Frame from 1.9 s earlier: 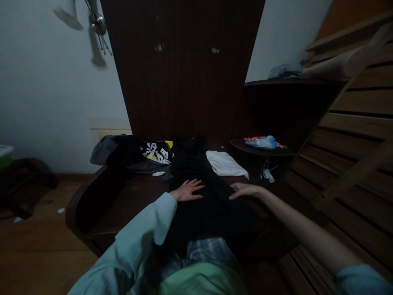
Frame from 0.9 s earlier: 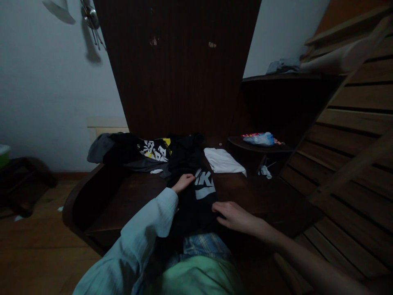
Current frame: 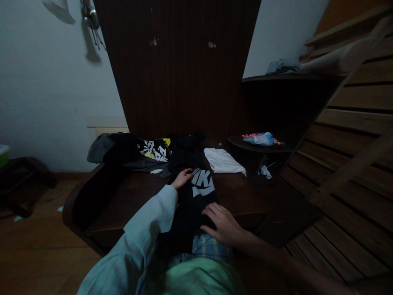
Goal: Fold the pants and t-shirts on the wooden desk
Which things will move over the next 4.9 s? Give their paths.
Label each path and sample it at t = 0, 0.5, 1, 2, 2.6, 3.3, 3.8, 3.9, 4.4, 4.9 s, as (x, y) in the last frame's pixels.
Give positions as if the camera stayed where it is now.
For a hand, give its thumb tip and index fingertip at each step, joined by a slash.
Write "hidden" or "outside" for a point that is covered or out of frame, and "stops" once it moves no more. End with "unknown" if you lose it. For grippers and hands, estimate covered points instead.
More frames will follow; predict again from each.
left hand: (193, 174)/(193, 170) (193, 172)/(191, 165) (193, 176)/(195, 177) (205, 179)/(198, 181) (193, 173)/(192, 172) (193, 174)/(192, 169) (191, 178)/(192, 170) (191, 178)/(191, 172) (191, 177)/(190, 174) (191, 180)/(191, 179)
right hand: (203, 227)/(201, 216) (217, 202)/(207, 200) (252, 195)/(252, 197) (203, 230)/(192, 228) (206, 229)/(197, 229) (204, 201)/(200, 188) (209, 203)/(202, 188) (211, 202)/(204, 189) (228, 225)/(213, 208) (222, 229)/(210, 213)

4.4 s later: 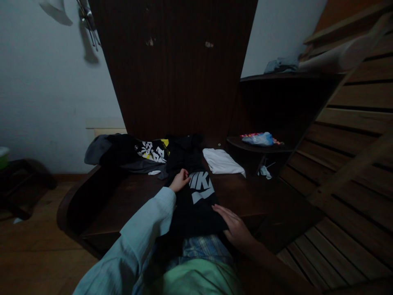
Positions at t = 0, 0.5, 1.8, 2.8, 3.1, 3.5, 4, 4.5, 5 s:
left hand: (190, 178)/(188, 175) (190, 181)/(189, 181) (182, 215)/(187, 199) unknown
right hand: (227, 228)/(212, 210) (220, 231)/(208, 215) (205, 208)/(199, 199) (191, 186)/(185, 188) (191, 187)/(184, 180) (193, 204)/(185, 192) (187, 168)/(190, 170) (189, 163)/(190, 165) (198, 184)/(195, 177)

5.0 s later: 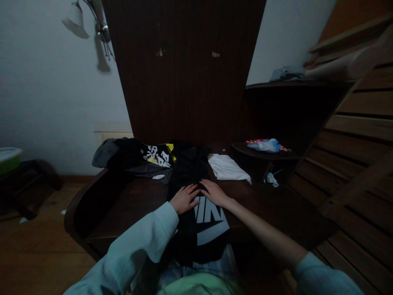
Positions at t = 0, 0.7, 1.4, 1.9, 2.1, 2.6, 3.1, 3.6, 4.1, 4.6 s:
left hand: (200, 202)/(201, 191) (208, 223)/(207, 205) (209, 219)/(208, 208) (204, 200)/(198, 185) (204, 199)/(197, 185) (204, 201)/(201, 189) stops
right hand: (202, 190)/(199, 183) (203, 182)/(198, 178) (195, 169)/(192, 166) (196, 172)/(198, 173) (197, 174)/(196, 173) (193, 164)/(191, 164) (196, 161)/(193, 159) (194, 162)/(191, 161) (198, 160)/(195, 158) (196, 160)/(197, 158)

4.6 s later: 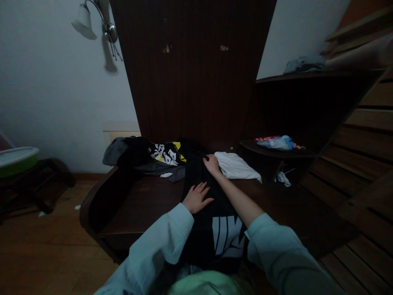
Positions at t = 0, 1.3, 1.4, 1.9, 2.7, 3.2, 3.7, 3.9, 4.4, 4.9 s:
black Nike t-shirt: (211, 210) (208, 208) (208, 209) (206, 209) (207, 211) (205, 206) (204, 201) (205, 201) stops
left hand: (213, 199)/(210, 188) (203, 186)/(202, 181) (197, 185)/(197, 180) (188, 183)/(185, 174) (189, 184)/(191, 180) (172, 178)/(174, 174) (190, 185)/(194, 184) (215, 208)/(218, 201) (205, 208)/(216, 214) (207, 209)/(209, 214)
right hand: (204, 159)/(204, 156) (203, 172)/(199, 171) (202, 174)/(198, 173) (201, 178)/(199, 173) (193, 190)/(196, 180) unknown

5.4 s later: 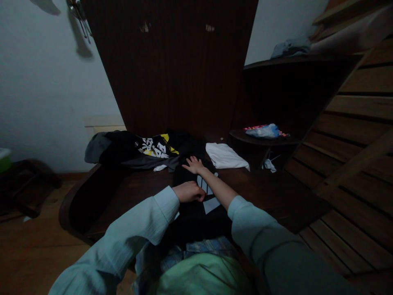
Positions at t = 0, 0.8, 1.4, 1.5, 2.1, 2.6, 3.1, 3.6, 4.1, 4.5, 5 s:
black Nike t-shirt: (196, 193) (197, 193) (197, 194) (198, 193) (200, 191) (198, 193) (208, 191) (199, 178) stops
left hand: (200, 198)/(200, 204) (204, 203)/(207, 205) (205, 208)/(212, 198) (204, 202)/(210, 193) (199, 202)/(191, 197) (177, 235)/(189, 226) (189, 193)/(192, 186) (181, 172)/(179, 166) (180, 170)/(178, 164) (178, 190)/(172, 178) (181, 201)/(180, 189)
right hand: (182, 164)/(187, 159) (182, 165)/(187, 159) (182, 166)/(186, 160) (183, 168)/(185, 162) (228, 228)/(219, 204) (240, 219)/(227, 218) (235, 185)/(231, 187) (222, 170)/(222, 169) (222, 170)/(224, 168) (232, 187)/(230, 179) (233, 190)/(233, 191)

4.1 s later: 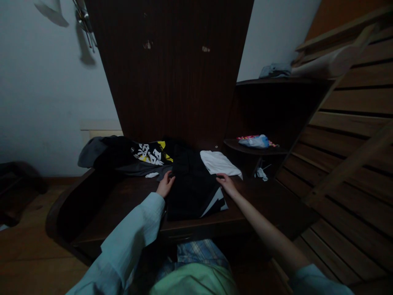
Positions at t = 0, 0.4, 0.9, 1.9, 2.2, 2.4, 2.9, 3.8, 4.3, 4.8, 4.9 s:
black Nike t-shirt: (192, 186) (193, 186) (193, 187) (194, 189) (194, 189) (194, 189) (193, 189) (174, 198) (170, 203) (160, 205) (162, 204)
left hand: (175, 177)/(172, 171) (171, 198)/(166, 185) (174, 208)/(174, 196) (171, 213)/(174, 214) (172, 213)/(175, 216) (172, 213)/(175, 217) (181, 224)/(180, 214) (124, 206)/(137, 199) (148, 219)/(151, 209) (136, 199)/(136, 197) (139, 202)/(141, 194)
right hand: (215, 178)/(217, 176) (224, 195)/(223, 187) (225, 198)/(225, 199) (228, 209)/(229, 211) (227, 209)/(225, 206) (226, 209)/(224, 208) (224, 217)/(220, 205) (179, 266)/(172, 243) (207, 190)/(203, 185) (198, 213)/(200, 215) (208, 212)/(209, 215)

